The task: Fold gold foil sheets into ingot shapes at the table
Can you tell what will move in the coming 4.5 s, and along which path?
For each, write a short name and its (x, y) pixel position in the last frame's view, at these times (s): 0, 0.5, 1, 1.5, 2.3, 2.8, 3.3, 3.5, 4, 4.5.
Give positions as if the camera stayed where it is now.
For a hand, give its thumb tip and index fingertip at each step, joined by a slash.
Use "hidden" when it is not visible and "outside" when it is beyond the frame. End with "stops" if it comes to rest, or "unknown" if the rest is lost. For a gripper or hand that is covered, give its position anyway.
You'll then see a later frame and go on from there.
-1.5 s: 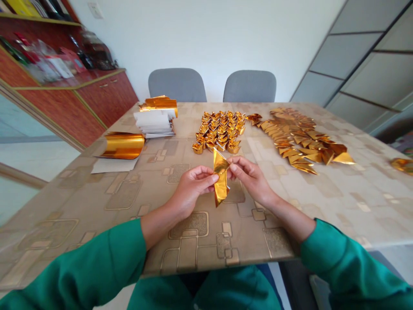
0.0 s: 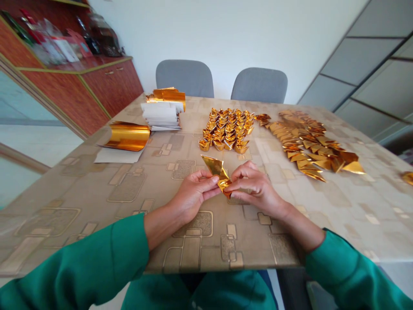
left hand: (222, 178)/(211, 178) (228, 182)/(219, 183) (218, 174)/(213, 174) (221, 177)/(217, 178) (218, 173)/(213, 174) (221, 175)/(214, 178) (225, 179)/(218, 179) (220, 173)/(213, 175) (225, 177)/(218, 177) (227, 177)/(221, 177)
right hand: (228, 194)/(225, 192) (230, 178)/(233, 184) (230, 194)/(223, 179) (230, 192)/(226, 188) (227, 188)/(223, 186) (226, 184)/(230, 185) (227, 183)/(234, 185) (229, 187)/(228, 184) (228, 183)/(234, 188) (228, 179)/(236, 185)

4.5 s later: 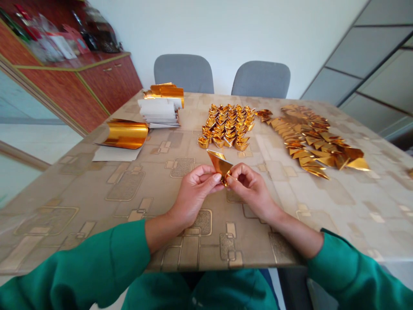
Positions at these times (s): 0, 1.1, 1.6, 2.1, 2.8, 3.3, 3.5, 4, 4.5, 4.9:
left hand: (226, 175)/(220, 175) (221, 175)/(217, 175) (221, 175)/(218, 174) (218, 171)/(214, 168) (222, 176)/(219, 172) (224, 176)/(213, 176) (223, 174)/(210, 175) (223, 173)/(211, 174) (226, 176)/(216, 176) (226, 177)/(218, 174)
right hand: (227, 177)/(235, 183) (224, 181)/(232, 180) (224, 181)/(229, 174) (230, 182)/(227, 186) (223, 190)/(222, 190) (225, 180)/(234, 183) (226, 179)/(236, 183) (227, 177)/(232, 180) (226, 179)/(233, 183) (224, 181)/(230, 183)

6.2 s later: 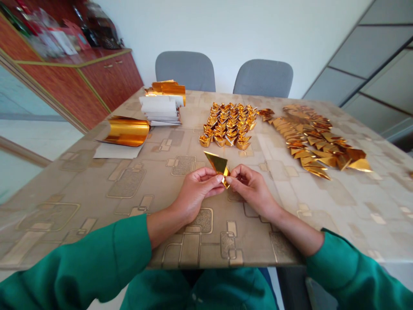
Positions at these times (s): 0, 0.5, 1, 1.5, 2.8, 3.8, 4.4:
left hand: (227, 177)/(219, 177) (227, 178)/(219, 177) (224, 176)/(220, 174) (217, 171)/(215, 169) (224, 177)/(220, 174) stops

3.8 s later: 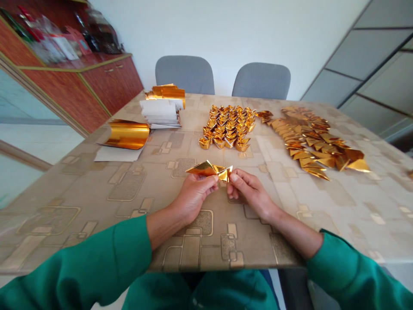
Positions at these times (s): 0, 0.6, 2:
right hand: (229, 177)/(231, 189) (229, 178)/(235, 190) (234, 174)/(238, 183)

